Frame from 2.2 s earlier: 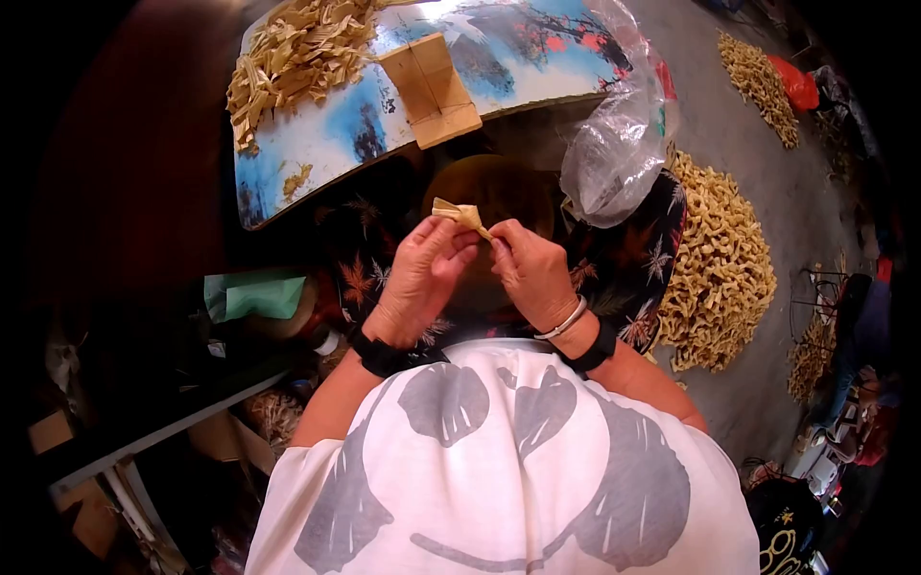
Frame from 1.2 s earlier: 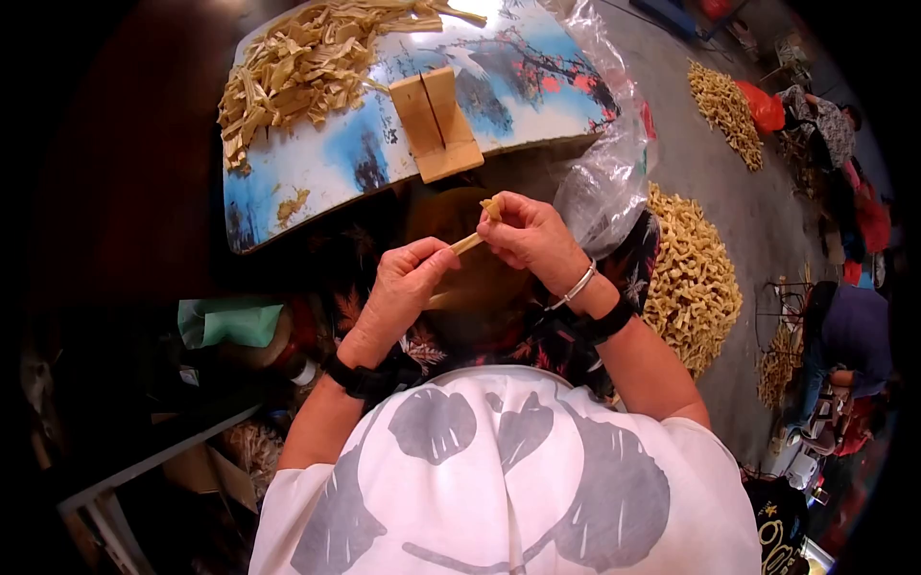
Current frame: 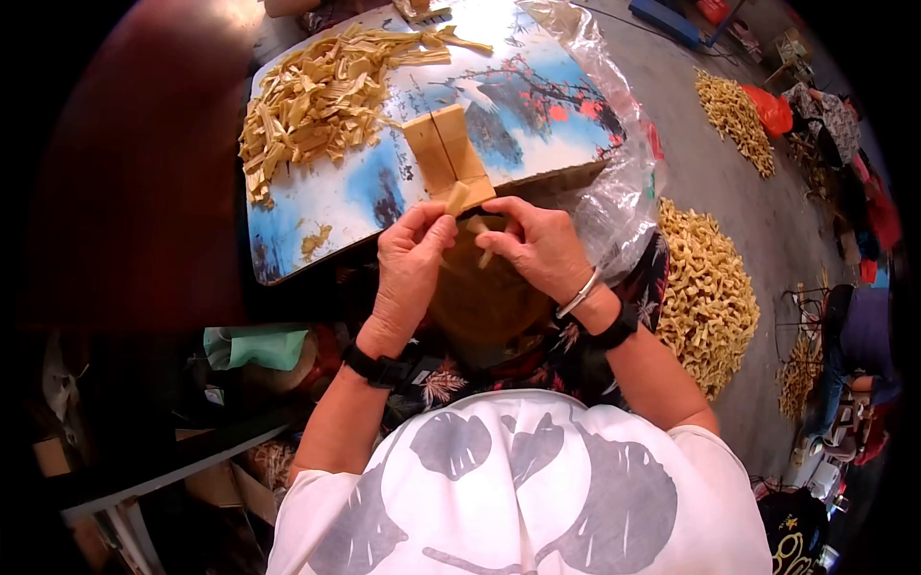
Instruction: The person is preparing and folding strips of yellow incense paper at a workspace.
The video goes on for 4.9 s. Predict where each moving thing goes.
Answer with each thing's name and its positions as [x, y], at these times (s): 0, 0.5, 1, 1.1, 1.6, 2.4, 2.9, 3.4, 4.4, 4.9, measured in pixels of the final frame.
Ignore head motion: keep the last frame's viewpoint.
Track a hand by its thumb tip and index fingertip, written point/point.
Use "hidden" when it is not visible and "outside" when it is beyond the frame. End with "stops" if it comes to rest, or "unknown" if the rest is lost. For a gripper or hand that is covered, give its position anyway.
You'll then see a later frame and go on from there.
long yellow paper strip: [456, 200] [479, 307] [509, 298] [499, 305] [499, 295] [490, 277] [506, 288] [484, 268] [441, 218] [482, 317]
left hand: [452, 219]/[458, 211] [477, 281]/[484, 289] [484, 306]/[500, 291] [491, 306]/[501, 285] [486, 300]/[499, 282] [485, 286]/[488, 276] [495, 304]/[500, 303] [471, 276]/[476, 284] [440, 231]/[444, 218] [475, 293]/[481, 295]
right hand: [487, 233]/[490, 215] [482, 335]/[485, 331] [512, 287]/[511, 293] [501, 288]/[500, 295] [501, 296]/[487, 304] [505, 296]/[501, 302] [504, 268]/[508, 270] [495, 249]/[495, 251] [493, 240]/[495, 225] [481, 337]/[477, 331]

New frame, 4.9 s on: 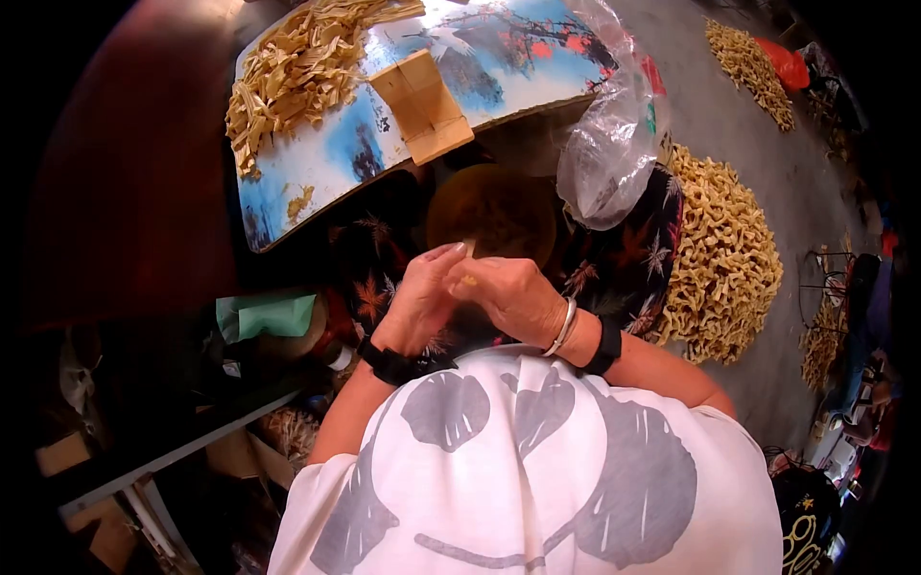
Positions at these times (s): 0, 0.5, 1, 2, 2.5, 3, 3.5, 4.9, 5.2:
long yellow paper strip: [468, 264] [490, 246] [472, 249] [476, 221] [458, 228] [409, 93] [415, 92] hidden hidden
left hand: [460, 240]/[470, 243] [477, 241]/[492, 230] [462, 238]/[472, 224] [474, 234]/[484, 230] [440, 242]/[446, 243] [386, 105]/[391, 115] [393, 96]/[397, 107] [444, 238]/[473, 260] [471, 263]/[478, 262]
right hand: [465, 286]/[460, 279] [491, 231]/[491, 239] [482, 241]/[470, 251] [468, 240]/[481, 220] [470, 211]/[474, 209] [427, 73]/[434, 82] [439, 83]/[449, 79] [459, 255]/[456, 247] [471, 297]/[456, 286]

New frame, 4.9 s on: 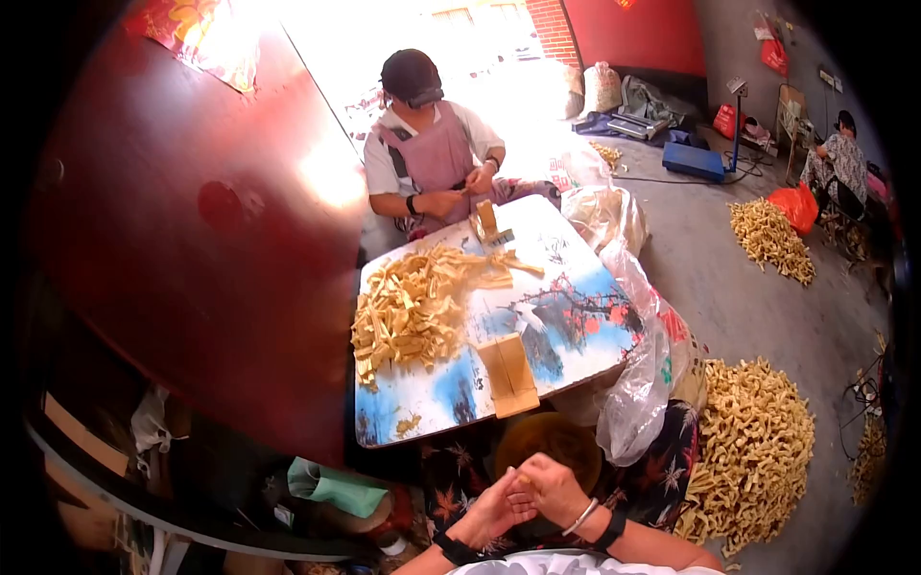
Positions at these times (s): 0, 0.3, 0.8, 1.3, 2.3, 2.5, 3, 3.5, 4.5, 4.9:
long yellow paper strip: hidden hidden [525, 491] [542, 482] [534, 481] [540, 470] [531, 470] [523, 457] [527, 477] [511, 405]
left hand: [511, 469]/[529, 487] [528, 488]/[533, 488] [522, 470]/[530, 473] [528, 480]/[533, 472] [527, 474]/[527, 470] [538, 479]/[534, 473] [518, 469]/[519, 467] [529, 470]/[528, 456] [517, 483]/[523, 482] [500, 417]/[507, 423]
right hand: [520, 483]/[519, 477] [524, 510]/[515, 502] [540, 492]/[530, 490] [559, 462]/[554, 468] [545, 474]/[532, 477] [544, 468]/[535, 469] [542, 474]/[545, 470] [537, 474]/[542, 471] [534, 462]/[535, 464] [524, 388]/[528, 395]

